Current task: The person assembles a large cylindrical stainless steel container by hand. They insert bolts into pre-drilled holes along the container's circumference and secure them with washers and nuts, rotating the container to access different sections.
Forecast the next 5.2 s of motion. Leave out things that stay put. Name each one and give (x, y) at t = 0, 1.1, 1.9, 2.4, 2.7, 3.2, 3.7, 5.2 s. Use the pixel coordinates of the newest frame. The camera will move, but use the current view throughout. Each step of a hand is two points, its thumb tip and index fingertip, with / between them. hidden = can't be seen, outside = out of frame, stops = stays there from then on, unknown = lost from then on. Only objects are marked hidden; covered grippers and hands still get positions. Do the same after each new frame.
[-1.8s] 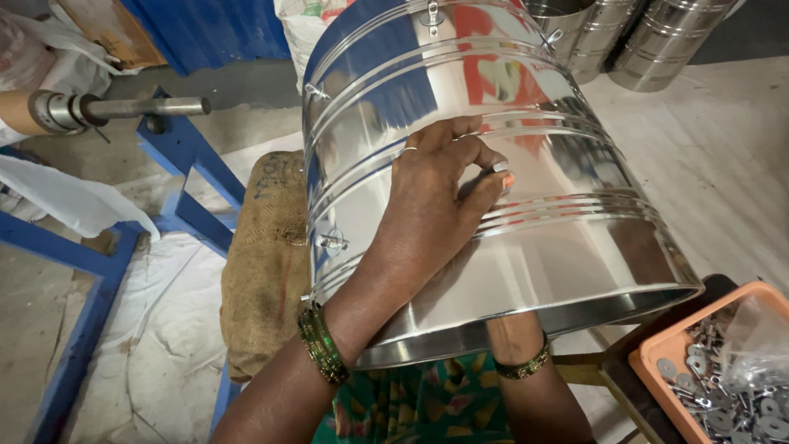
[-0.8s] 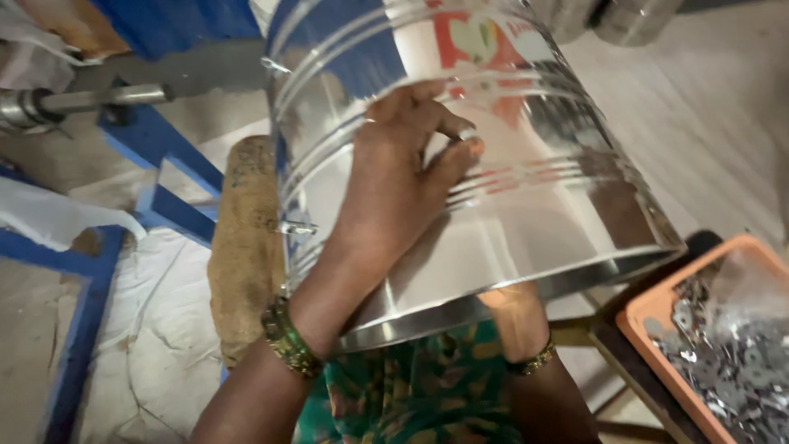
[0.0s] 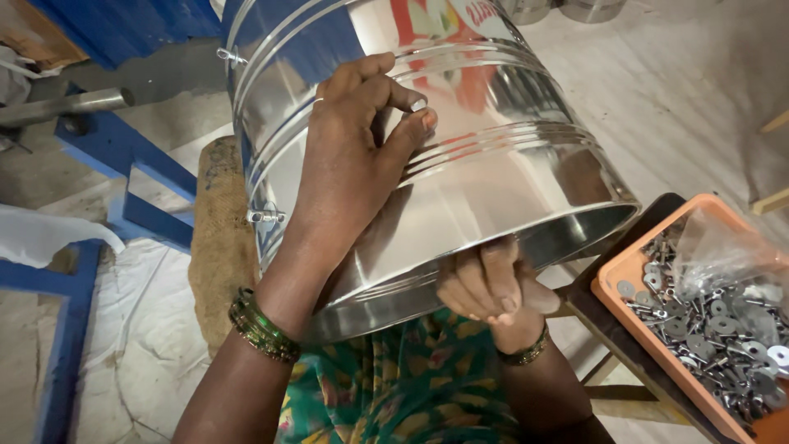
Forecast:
left hand: (427, 121)/(410, 112) (416, 122)/(400, 110) (415, 126)/(399, 116) (415, 130)/(401, 114) (417, 128)/(402, 116) (418, 130)/(402, 118) (420, 129)/(404, 117) (415, 134)/(401, 122)
right hand: (564, 302)/(516, 311) (513, 239)/(508, 254) (466, 155)/(444, 151) (461, 155)/(443, 147) (460, 156)/(443, 148) (461, 157)/(444, 148) (459, 158)/(442, 147) (449, 159)/(432, 146)

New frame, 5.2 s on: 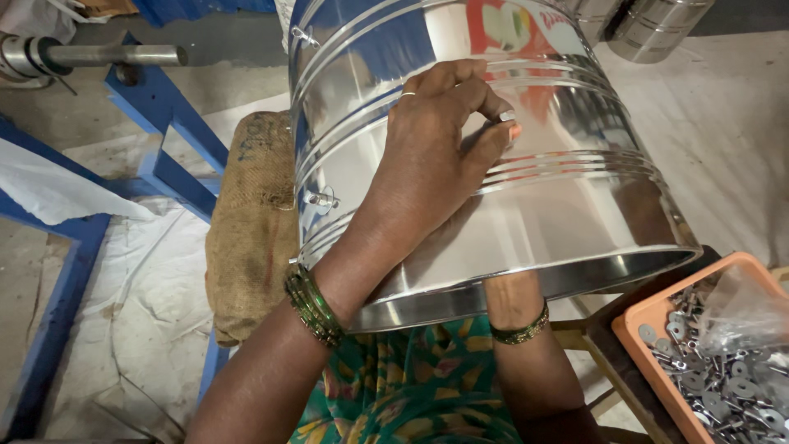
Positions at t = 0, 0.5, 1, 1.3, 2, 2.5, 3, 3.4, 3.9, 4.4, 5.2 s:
steel eye bolt: (507, 116) (507, 117) (500, 116) (501, 116) (505, 118) (497, 114) (498, 117) (498, 116) (496, 119) (496, 119) (489, 105)
left hand: (507, 135)/(494, 121) (508, 135)/(495, 118) (502, 122)/(486, 119) (500, 126)/(486, 120) (506, 126)/(492, 122) (497, 122)/(482, 119) (499, 129)/(486, 122) (499, 127)/(484, 118) (498, 137)/(480, 120) (498, 140)/(483, 118) (498, 118)/(476, 81)
right hand: (506, 167)/(488, 151) (502, 168)/(484, 151) (499, 171)/(480, 152) (497, 173)/(479, 154) (492, 175)/(470, 154) (473, 182)/(469, 157) (464, 181)/(470, 151) (495, 182)/(491, 157) (478, 185)/(472, 165) (489, 186)/(482, 170) (493, 176)/(486, 164)

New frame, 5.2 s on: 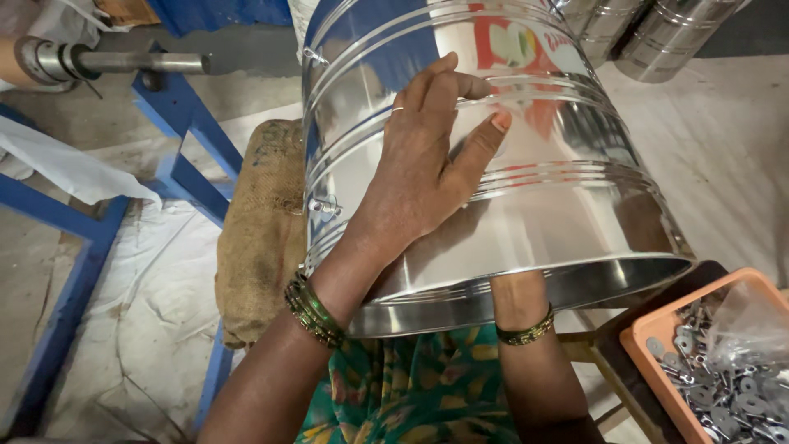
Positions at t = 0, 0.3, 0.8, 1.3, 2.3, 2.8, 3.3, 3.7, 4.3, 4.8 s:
large stainless steel container: (478, 154) (481, 150) (480, 154) (453, 144) (432, 186) (433, 167) (439, 148) (422, 152) (410, 164) (434, 171)
steel eye bolt: (494, 116) (499, 127) (495, 127) (372, 146) (274, 194) stops
left hand: (503, 129)/(483, 94) (499, 142)/(489, 120) (496, 144)/(485, 124) (407, 164)/(384, 117) (302, 265)/(275, 217) (283, 259)/(270, 222) (259, 238)/(255, 190) (291, 323)/(264, 267) (309, 349)/(278, 323) (304, 320)/(273, 295)
right hand: (498, 184)/(491, 172) (490, 188)/(485, 179) (489, 189)/(484, 182) (509, 250)/(504, 246) (557, 277)/(574, 255) (562, 274)/(573, 265) (577, 249)/(584, 238) (595, 197)/(604, 199) (601, 211)/(600, 170) (595, 280)/(625, 246)

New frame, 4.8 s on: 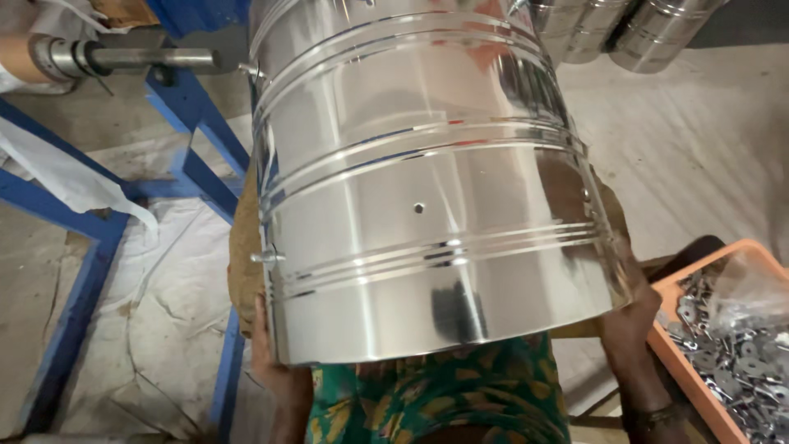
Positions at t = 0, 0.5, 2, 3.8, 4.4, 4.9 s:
large stainless steel container: (425, 166) (425, 165) (404, 172) (413, 173) (435, 172) (452, 176)
left hand: (301, 320)/(269, 297) (265, 292)/(251, 259) unknown
right hand: (590, 270)/(620, 235) (599, 266)/(612, 232) (587, 269)/(578, 267) (670, 299)/(689, 296) (672, 302)/(690, 298) (585, 324)/(587, 312)

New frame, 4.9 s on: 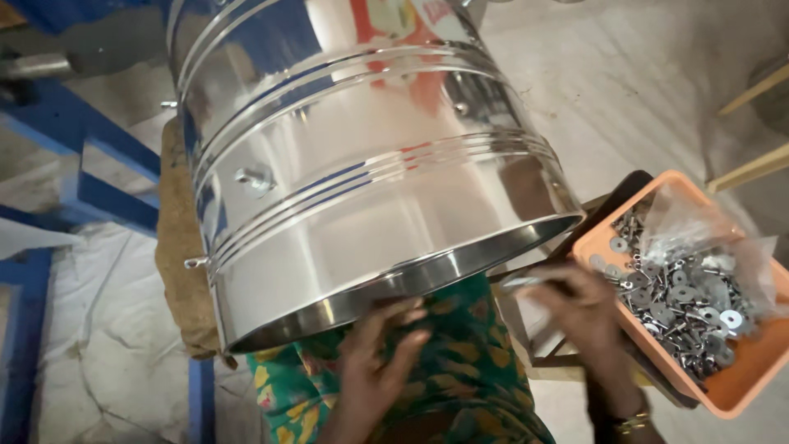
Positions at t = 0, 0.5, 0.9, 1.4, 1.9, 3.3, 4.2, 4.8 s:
large stainless steel container: (364, 154) (364, 154) (364, 154) (364, 154) (364, 154) (364, 154) (360, 142) (333, 165)
steel eye bolt: (523, 282) (420, 298) (411, 310) (423, 329) (578, 122) (485, 109) stops
flat metal washer: hidden (405, 311) (392, 308) (415, 332) (561, 127) (479, 114) stops
left hand: (417, 336)/(408, 311) (387, 332)/(388, 330) (381, 329)/(380, 330) (399, 355)/(395, 347) (363, 364)/(361, 356) (297, 400)/(279, 370) (243, 311)/(231, 253) (198, 352)/(163, 301)
right hand: (529, 287)/(530, 275) (432, 300)/(423, 283) (419, 321)/(415, 301) (425, 334)/(421, 317) (593, 142)/(594, 119) (607, 186)/(607, 127) (566, 201)/(565, 201) (546, 224)/(536, 169)

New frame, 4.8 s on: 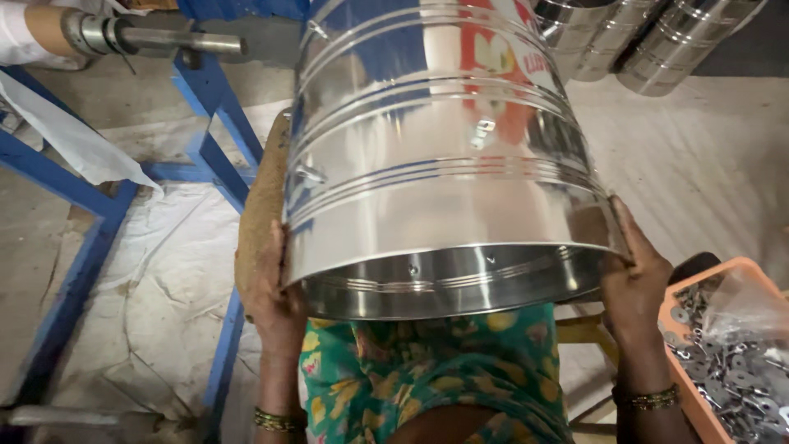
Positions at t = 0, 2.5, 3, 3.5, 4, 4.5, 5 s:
large stainless steel container: (444, 148) hidden (465, 161) (461, 167) (448, 157) stops
steel eye bolt: (483, 130) hidden (381, 180) (414, 169) (430, 178) stops
flat metal washer: (480, 138) hidden (383, 182) hidden hidden hidden hidden
right hand: (613, 250)/(617, 197) (683, 327)/(685, 321) (679, 321)/(682, 313) unknown

